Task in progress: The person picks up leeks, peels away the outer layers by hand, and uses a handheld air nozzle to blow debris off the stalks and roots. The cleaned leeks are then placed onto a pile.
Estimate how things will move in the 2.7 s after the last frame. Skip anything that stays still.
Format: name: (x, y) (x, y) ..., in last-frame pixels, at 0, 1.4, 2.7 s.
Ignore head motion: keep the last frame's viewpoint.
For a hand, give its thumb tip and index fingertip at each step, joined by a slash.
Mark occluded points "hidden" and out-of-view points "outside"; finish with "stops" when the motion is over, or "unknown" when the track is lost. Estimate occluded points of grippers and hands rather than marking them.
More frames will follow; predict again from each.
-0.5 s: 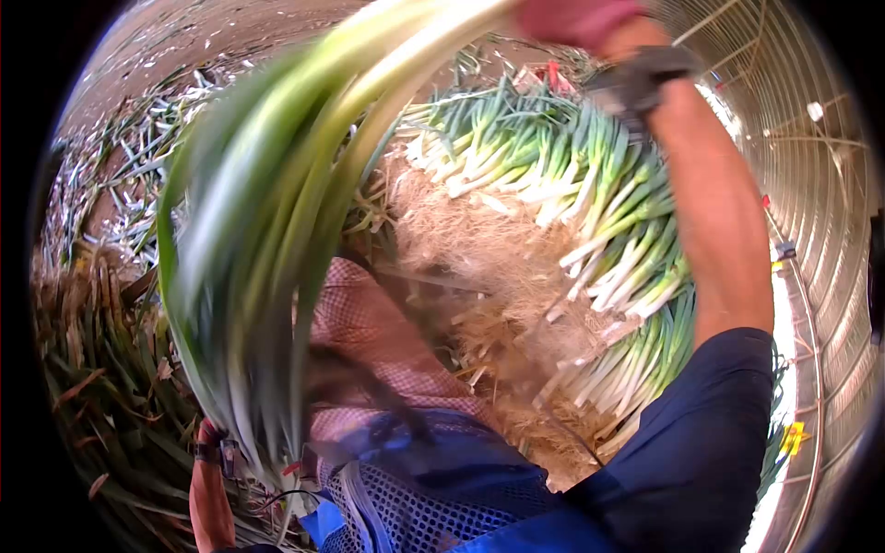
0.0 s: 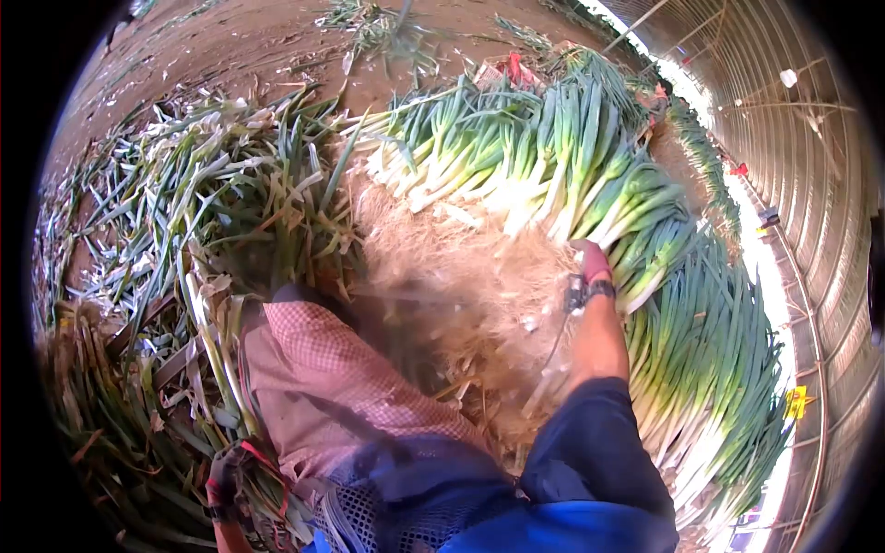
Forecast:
bunch of leeks with dry outer layers: (232, 387) (224, 387) (231, 487)
left hand: (234, 438)/(244, 434) (237, 417)/(233, 413) (278, 516)/(256, 501)
right hand: (571, 231)/(566, 236) (232, 372)/(237, 370) (149, 294)/(152, 322)

